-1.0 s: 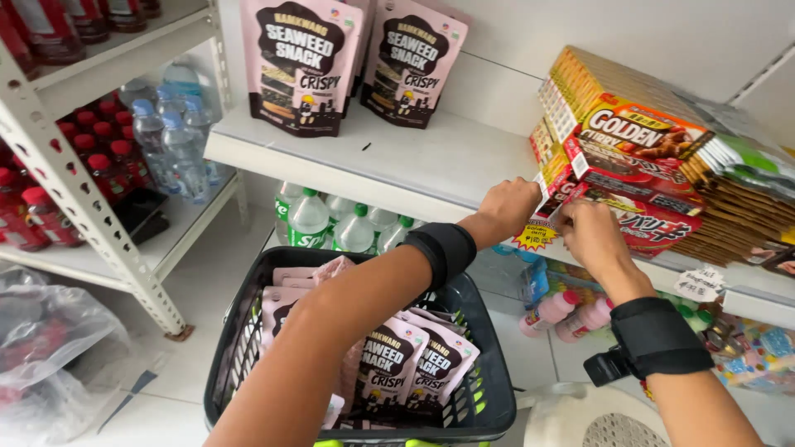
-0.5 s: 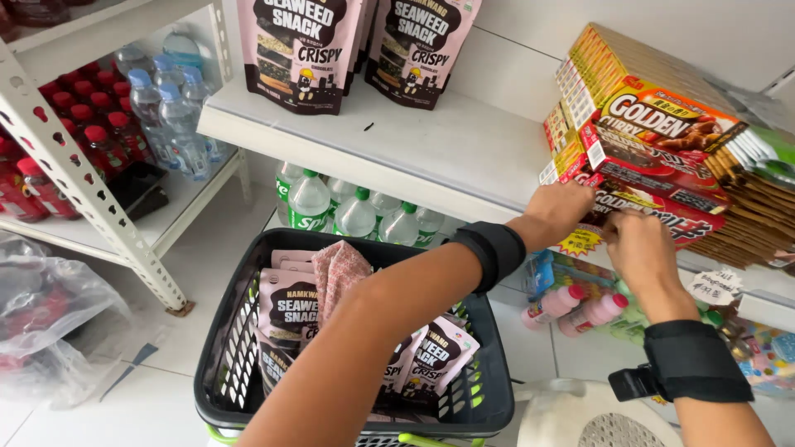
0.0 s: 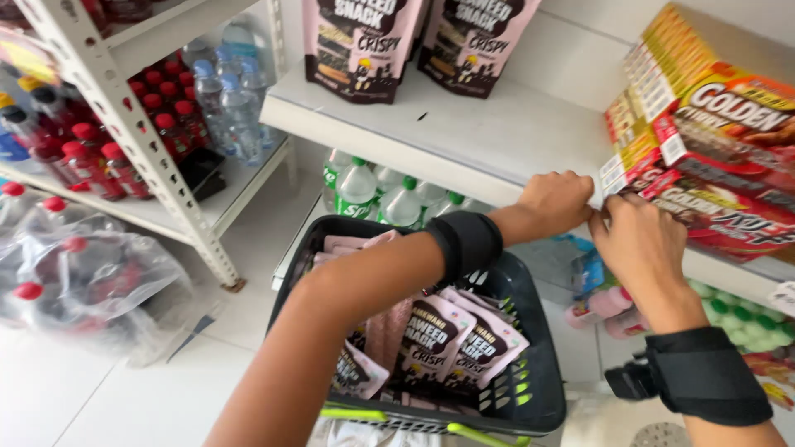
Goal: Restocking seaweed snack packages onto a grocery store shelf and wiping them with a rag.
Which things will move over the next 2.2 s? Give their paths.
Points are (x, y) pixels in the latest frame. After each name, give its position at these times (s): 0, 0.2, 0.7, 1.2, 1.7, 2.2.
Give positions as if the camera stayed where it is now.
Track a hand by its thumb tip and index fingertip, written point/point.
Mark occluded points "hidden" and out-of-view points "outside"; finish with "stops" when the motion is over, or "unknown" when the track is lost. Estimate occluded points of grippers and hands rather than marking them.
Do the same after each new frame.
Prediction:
pink knitted rag: (388, 329) (388, 329) (376, 307) (464, 254) (419, 264) (469, 269)
pink seaweed snack pouch: (338, 301) (338, 301) (338, 301) (351, 321) (351, 299) (453, 226)
left hand: (589, 210)/(578, 195) (473, 244)/(478, 226) (399, 239)/(398, 234) (384, 285)/(387, 273) (414, 235)/(418, 220) (432, 243)/(443, 228)
right hand: (598, 212)/(613, 209) (509, 239)/(527, 231) (392, 288)/(404, 250) (505, 245)/(508, 232) (447, 264)/(461, 229) (517, 230)/(549, 208)

